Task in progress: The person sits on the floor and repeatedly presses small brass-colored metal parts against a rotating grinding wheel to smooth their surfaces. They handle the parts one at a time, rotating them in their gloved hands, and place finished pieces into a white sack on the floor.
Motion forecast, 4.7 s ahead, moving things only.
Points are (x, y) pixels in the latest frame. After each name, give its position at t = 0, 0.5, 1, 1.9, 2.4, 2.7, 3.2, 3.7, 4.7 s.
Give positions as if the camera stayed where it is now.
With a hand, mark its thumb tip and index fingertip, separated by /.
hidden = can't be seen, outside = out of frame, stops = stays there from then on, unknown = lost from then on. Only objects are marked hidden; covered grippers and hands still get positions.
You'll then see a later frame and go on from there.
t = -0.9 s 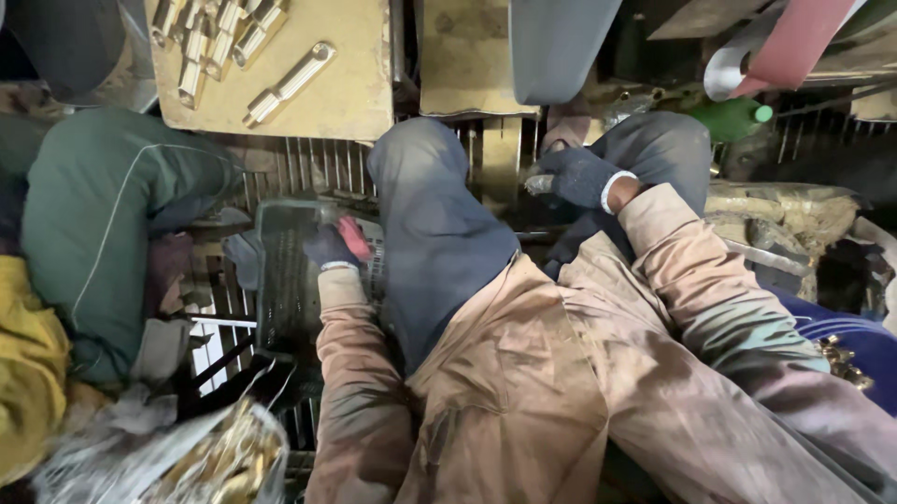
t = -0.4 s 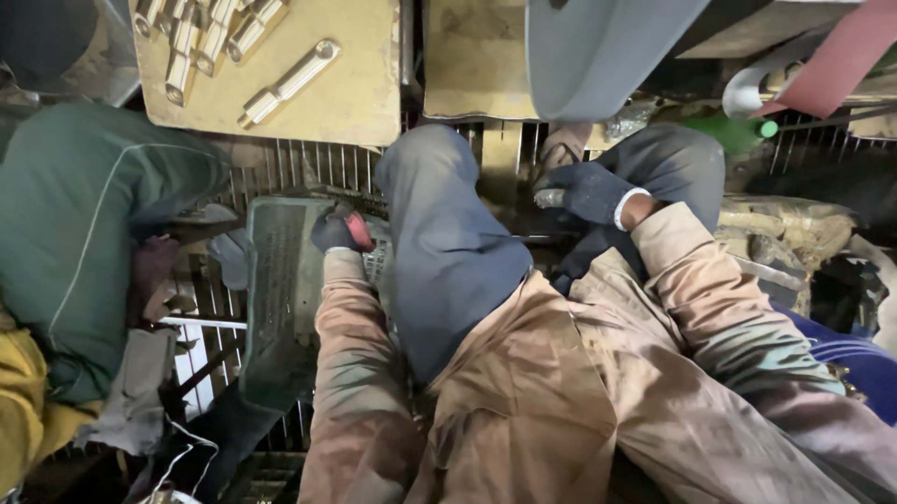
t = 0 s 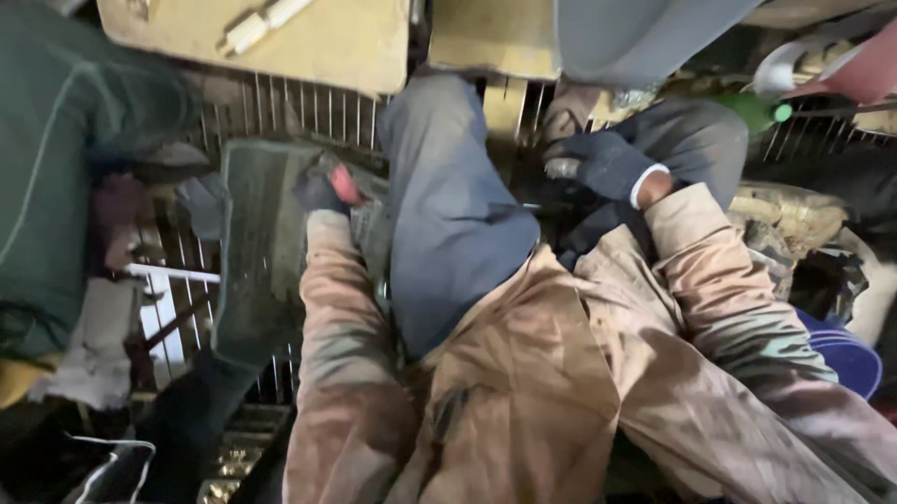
green plastic crate: (287, 252) (285, 219) (292, 225) (298, 217) (303, 185) (301, 197) (301, 226) (289, 247) hidden
left hand: (348, 167)/(336, 169) (338, 127)/(333, 133) (382, 220)/(379, 212) (379, 228)/(373, 221) (373, 183)/(374, 167) (371, 216)/(367, 206) (373, 243)/(363, 240) (371, 105)/(362, 83) outside
right hand: (563, 196)/(553, 166) (561, 165)/(552, 156) (555, 168)/(553, 157) (558, 160)/(554, 152) (554, 158)/(554, 153) (550, 155)/(543, 152) (550, 154)/(544, 151) (542, 156)/(539, 148) (528, 165)/(531, 155)

